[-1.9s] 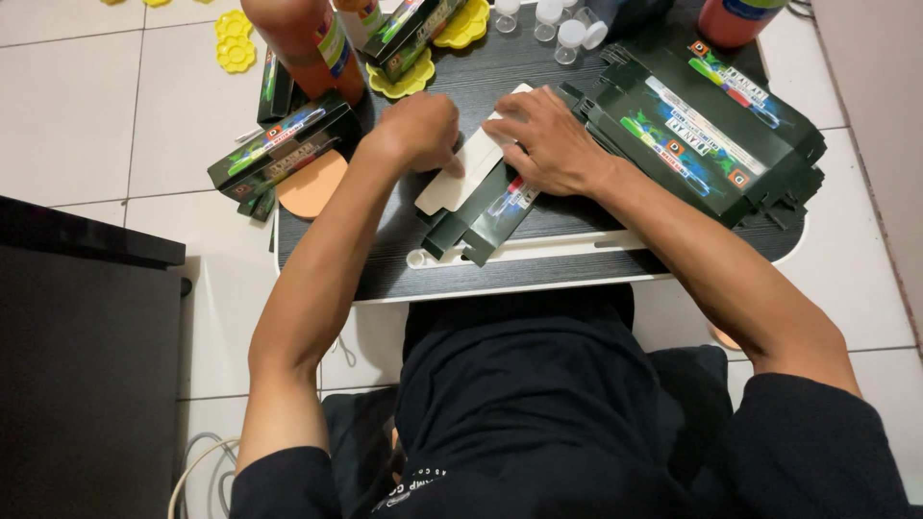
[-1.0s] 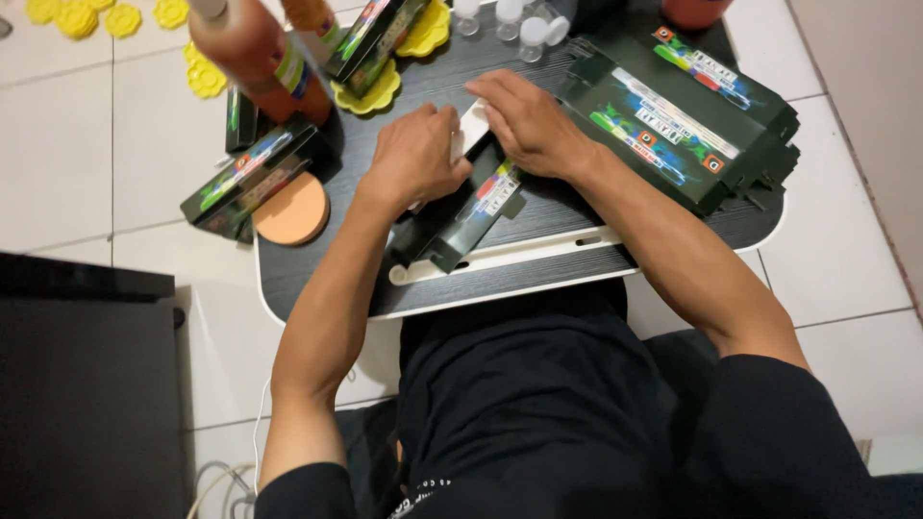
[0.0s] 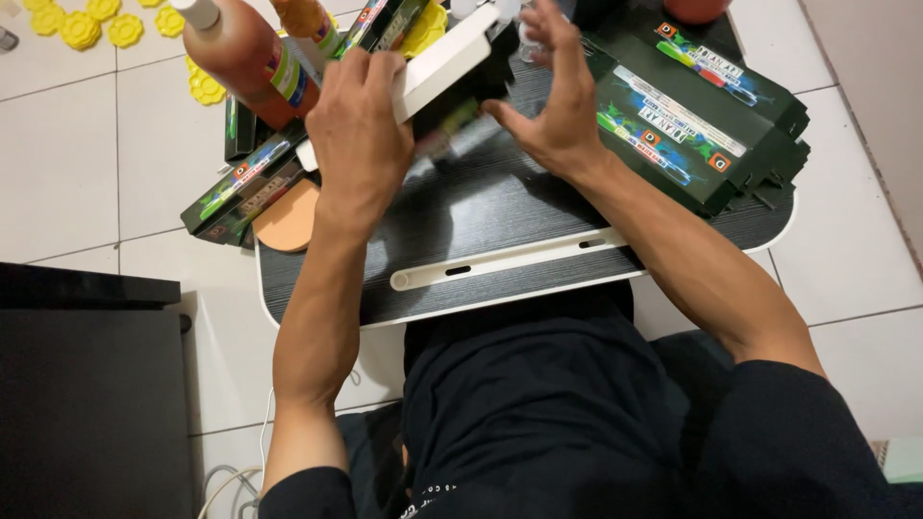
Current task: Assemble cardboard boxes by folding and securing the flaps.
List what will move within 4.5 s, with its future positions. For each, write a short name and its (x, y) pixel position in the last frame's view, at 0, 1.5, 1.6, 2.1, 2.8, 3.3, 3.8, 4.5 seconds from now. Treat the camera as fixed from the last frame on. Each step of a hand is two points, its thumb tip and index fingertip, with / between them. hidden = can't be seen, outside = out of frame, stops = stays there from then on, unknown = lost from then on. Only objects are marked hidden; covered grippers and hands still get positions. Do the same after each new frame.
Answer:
dark green printed cardboard box blank with white inside: (421, 98) (436, 152) (433, 152) (436, 150) stops
left hand: (391, 104)/(393, 72) (435, 149)/(417, 90) (436, 149)/(434, 107) stops
right hand: (482, 99)/(545, 3) (471, 136)/(465, 122) (475, 140)/(468, 120) (490, 130)/(474, 113) (484, 146)/(460, 135) (472, 157)/(458, 153) (464, 180)/(457, 173) (455, 200)/(453, 194)

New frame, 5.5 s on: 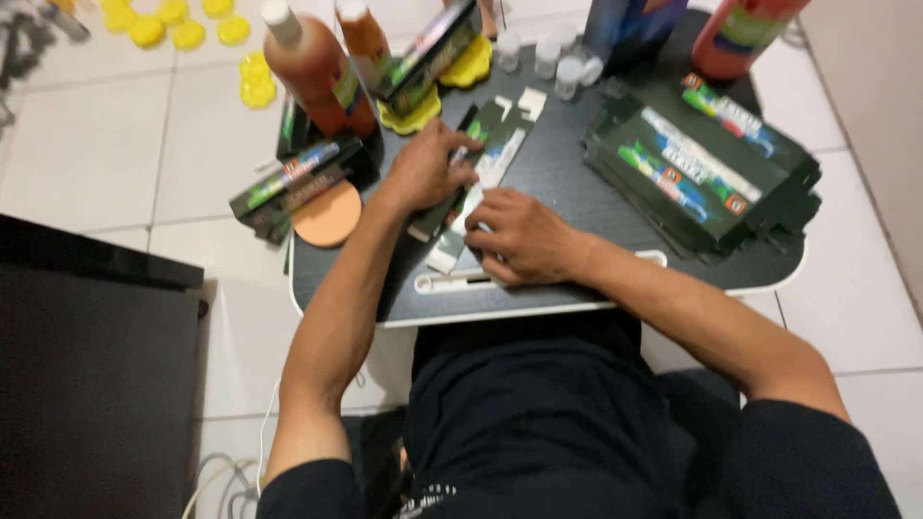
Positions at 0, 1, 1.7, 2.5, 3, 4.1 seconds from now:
dark green printed cardboard box blank with white inside: (476, 176) (474, 178) (474, 177) (488, 153) (488, 178) (488, 179)
left hand: (477, 176)/(480, 147) (475, 178)/(477, 145) (480, 182)/(448, 95) (473, 151)/(449, 137) (508, 168)/(509, 136) (457, 104)/(451, 139)
right hand: (482, 251)/(475, 247) (480, 236)/(471, 233) (495, 192)/(493, 182) (508, 165)/(527, 137) (501, 177)/(517, 167) (500, 170)/(495, 161)

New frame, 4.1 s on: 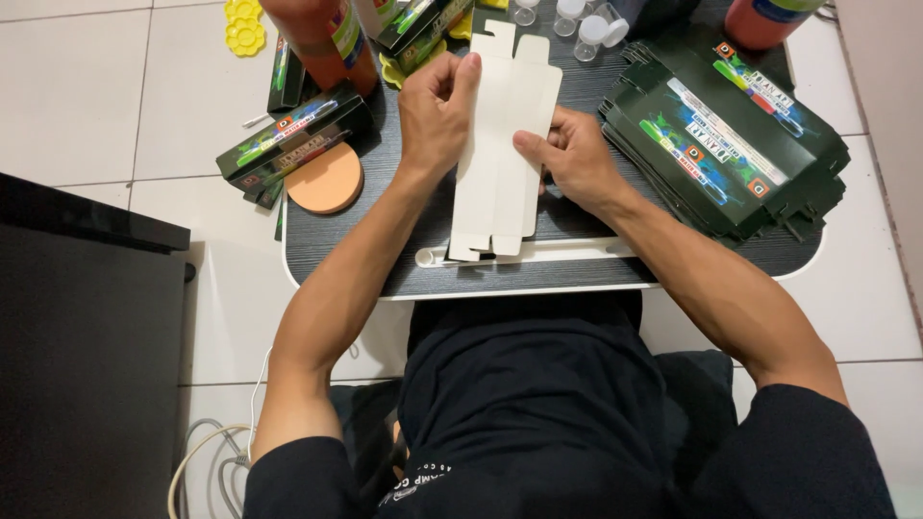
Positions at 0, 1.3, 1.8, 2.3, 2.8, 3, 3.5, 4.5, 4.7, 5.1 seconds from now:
dark green printed cardboard box blank with white inside: (502, 144) (564, 88) (539, 88) (515, 94) (512, 104) (517, 127) (524, 147) (494, 130) (490, 127) (485, 133)
left hand: (473, 58)/(465, 98) (518, 105)/(478, 138) (472, 63)/(495, 111) (483, 75)/(482, 34) (480, 75)/(471, 73) (474, 90)/(466, 72) (452, 183)/(486, 119) (479, 158)/(477, 134) (477, 159)/(471, 125) (458, 184)/(461, 158)
right hand: (515, 136)/(509, 125) (585, 69)/(584, 54) (569, 65)/(580, 76) (541, 55)/(551, 67) (535, 92)/(572, 39) (531, 119)/(555, 64) (532, 145)/(542, 66) (525, 152)/(520, 136) (521, 152)/(537, 121) (542, 147)/(549, 120)

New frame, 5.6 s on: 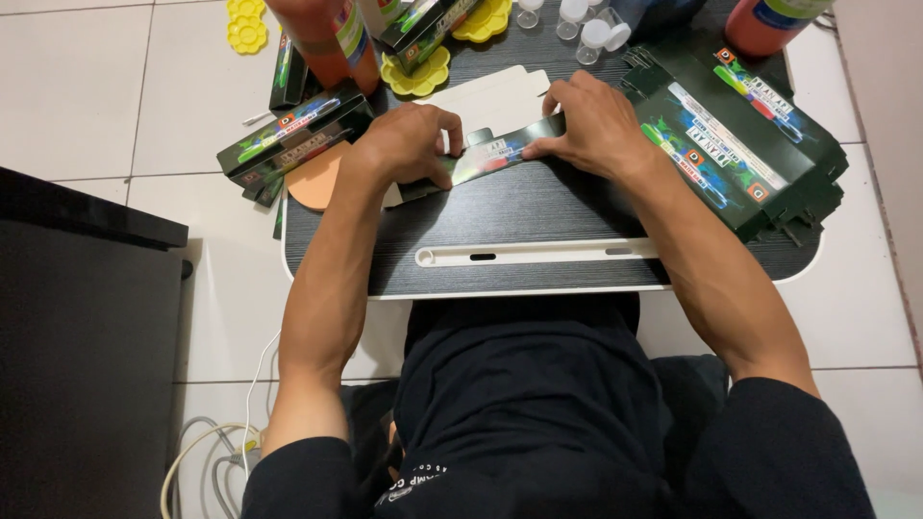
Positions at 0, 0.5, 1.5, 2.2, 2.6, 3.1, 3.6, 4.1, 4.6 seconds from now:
dark green printed cardboard box blank with white inside: (485, 131) (485, 133) (485, 127) (488, 130) (488, 133) (490, 132) (487, 109) (492, 111) (495, 108)
left hand: (449, 192)/(452, 160) (450, 189)/(458, 148) (474, 160)/(463, 150) (467, 162)/(460, 152) (468, 163)/(463, 151) (471, 165)/(467, 134) (495, 143)/(494, 102) (505, 144)/(491, 147) (507, 140)/(486, 151)
right hand: (524, 159)/(551, 115) (526, 160)/(547, 110) (489, 181)/(502, 159) (461, 209)/(460, 182) (493, 160)/(527, 165) (517, 143)/(553, 147) (522, 141)/(539, 89) (526, 142)/(545, 122) (529, 137)/(547, 118)

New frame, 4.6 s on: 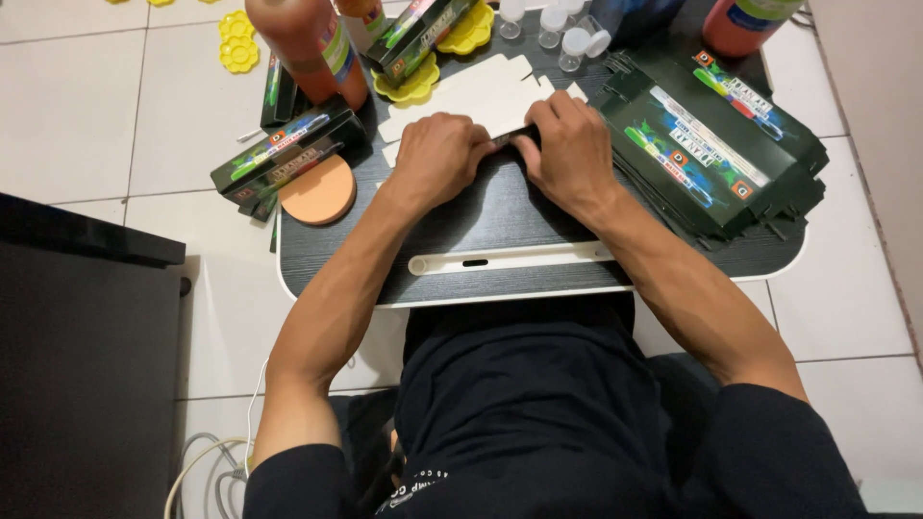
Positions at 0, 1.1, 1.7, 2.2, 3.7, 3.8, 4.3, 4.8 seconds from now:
dark green printed cardboard box blank with white inside: (483, 112) (515, 99) (516, 107) (513, 111) (508, 104) (507, 105) (513, 100) (524, 100)
left hand: (496, 143)/(476, 155) (441, 68)/(432, 67) (465, 82)/(467, 71) (476, 88)/(463, 100) (467, 90)/(428, 81) (463, 88)/(432, 84) (473, 92)/(459, 20) (493, 98)/(459, 23)
right hand: (518, 140)/(534, 121) (533, 105)/(547, 99) (525, 113)/(541, 106) (524, 114)/(539, 111) (538, 114)/(544, 98) (537, 114)/(545, 100) (550, 94)/(543, 88) (536, 110)/(539, 83)

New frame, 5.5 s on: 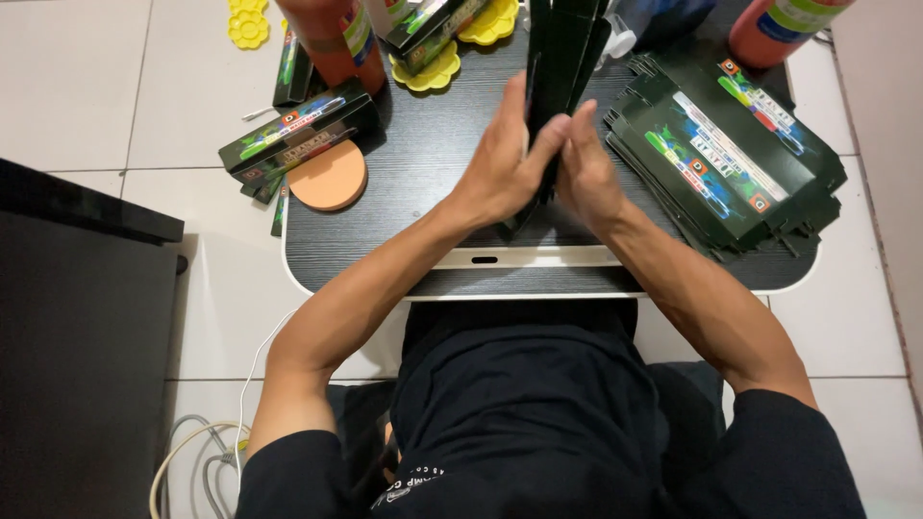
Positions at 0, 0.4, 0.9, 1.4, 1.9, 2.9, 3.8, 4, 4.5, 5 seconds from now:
dark green printed cardboard box blank with white inside: (555, 98) (568, 86) (564, 111) (542, 118) (562, 118) (527, 127) (552, 153) (549, 152) (548, 151) (535, 138)
left hand: (565, 115)/(553, 76) (570, 154)/(535, 72) (582, 173)/(542, 81) (535, 144)/(519, 165) (521, 184)/(496, 190) (551, 119)/(531, 85) (486, 83)/(492, 71) (489, 72)/(492, 82) (501, 96)/(494, 73) (495, 73)/(488, 59)
right hand: (587, 104)/(516, 80) (550, 113)/(544, 95) (574, 98)/(569, 94) (572, 84)/(569, 78) (612, 52)/(601, 75) (531, 90)/(544, 54) (565, 112)/(564, 72) (564, 109)/(563, 69) (562, 109)/(564, 73) (563, 111)/(567, 81)

